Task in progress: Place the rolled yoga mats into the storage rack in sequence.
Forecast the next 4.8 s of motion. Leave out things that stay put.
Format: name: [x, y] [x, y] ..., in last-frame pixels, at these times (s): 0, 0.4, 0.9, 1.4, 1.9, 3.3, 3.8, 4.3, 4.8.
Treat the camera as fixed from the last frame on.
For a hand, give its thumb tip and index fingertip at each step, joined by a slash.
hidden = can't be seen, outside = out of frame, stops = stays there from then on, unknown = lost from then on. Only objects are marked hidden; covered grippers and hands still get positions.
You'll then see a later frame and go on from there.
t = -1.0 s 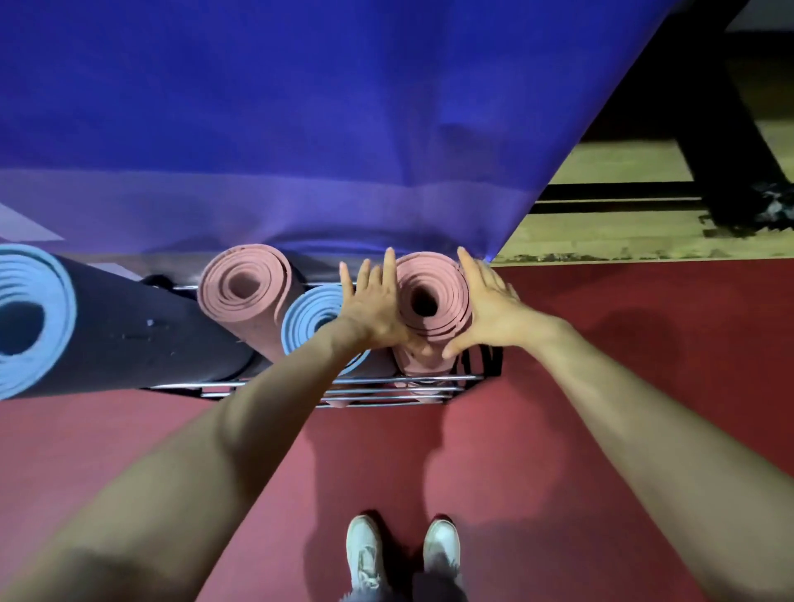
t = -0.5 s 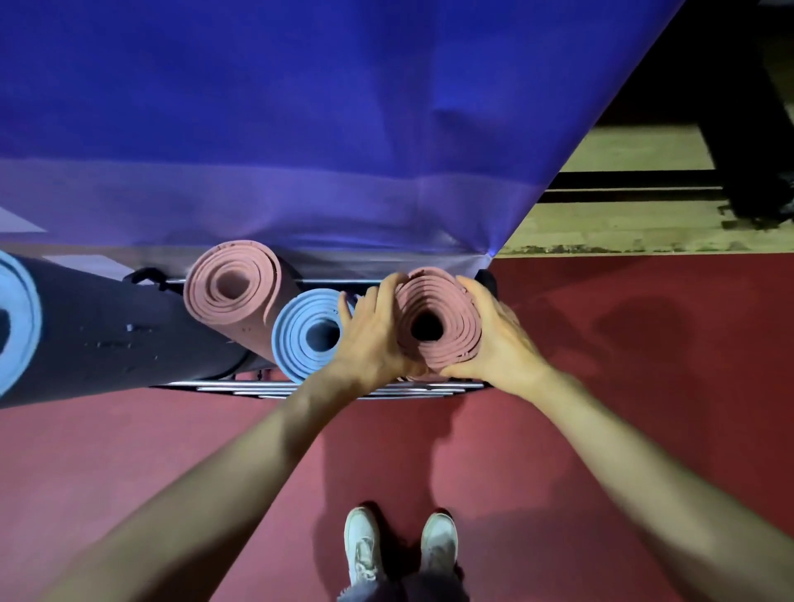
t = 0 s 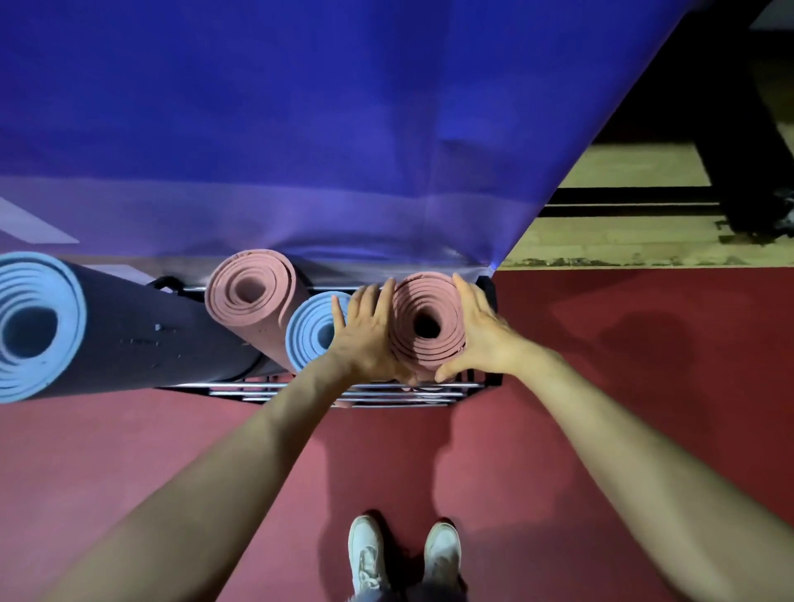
rolled pink yoga mat: [427, 323] [417, 323] [415, 312] [419, 323] [422, 316] [445, 315] stops
rolled blue yoga mat: [321, 334] [321, 334] [328, 319] [346, 313] [349, 319] [318, 331] [318, 331] [318, 331] [350, 326]
rolled pink yoga mat: [252, 293] [252, 293] [252, 293] [252, 293] [252, 293] [264, 293] [276, 296] [288, 316] [296, 329]
left hand: [420, 376]/[387, 275] [357, 392]/[323, 282] [349, 358]/[335, 265] [362, 361]/[345, 264] [355, 361]/[354, 274] [281, 328]/[237, 272] [280, 329]/[226, 247] [286, 359]/[254, 264] [290, 375]/[279, 278]
right hand: [432, 380]/[455, 274] [406, 380]/[418, 259] [413, 348]/[410, 254] [409, 366]/[423, 294] [416, 354]/[422, 275] [301, 318]/[320, 252] [275, 325]/[283, 262] [314, 384]/[314, 279] [343, 361]/[342, 274]

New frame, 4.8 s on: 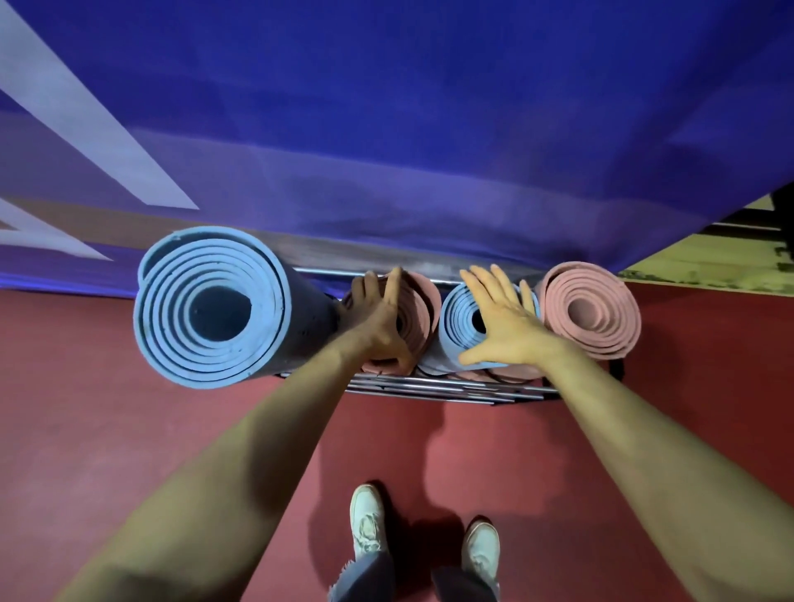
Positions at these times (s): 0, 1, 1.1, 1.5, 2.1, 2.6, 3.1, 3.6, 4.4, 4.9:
rolled pink yoga mat: [586, 314] [586, 314] [586, 314] [586, 314] [586, 314] [586, 314] [586, 314] [586, 314] [586, 314] [562, 315]
rolled pink yoga mat: [396, 319] [379, 320] [376, 318] stops
rolled light blue yoga mat: [218, 310] [218, 310] [218, 310] [218, 310] [204, 300] [211, 250] [224, 300] [266, 310] [269, 304] [275, 305]
left hand: [405, 368]/[396, 266] [417, 345]/[397, 272] [421, 337]/[406, 273] [331, 347]/[301, 269] [178, 380]/[131, 223] [185, 324]/[203, 222] [203, 362]/[207, 277] [270, 359]/[237, 282] [301, 341]/[277, 304] [469, 350]/[451, 300]
right hand: [460, 358]/[463, 269] [455, 366]/[466, 278] [463, 353]/[481, 279] [433, 334]/[446, 263] [225, 390]/[275, 229] [227, 326]/[252, 209] [245, 364]/[265, 258] [281, 362]/[312, 271] [365, 342]/[384, 289] [511, 324]/[544, 285]

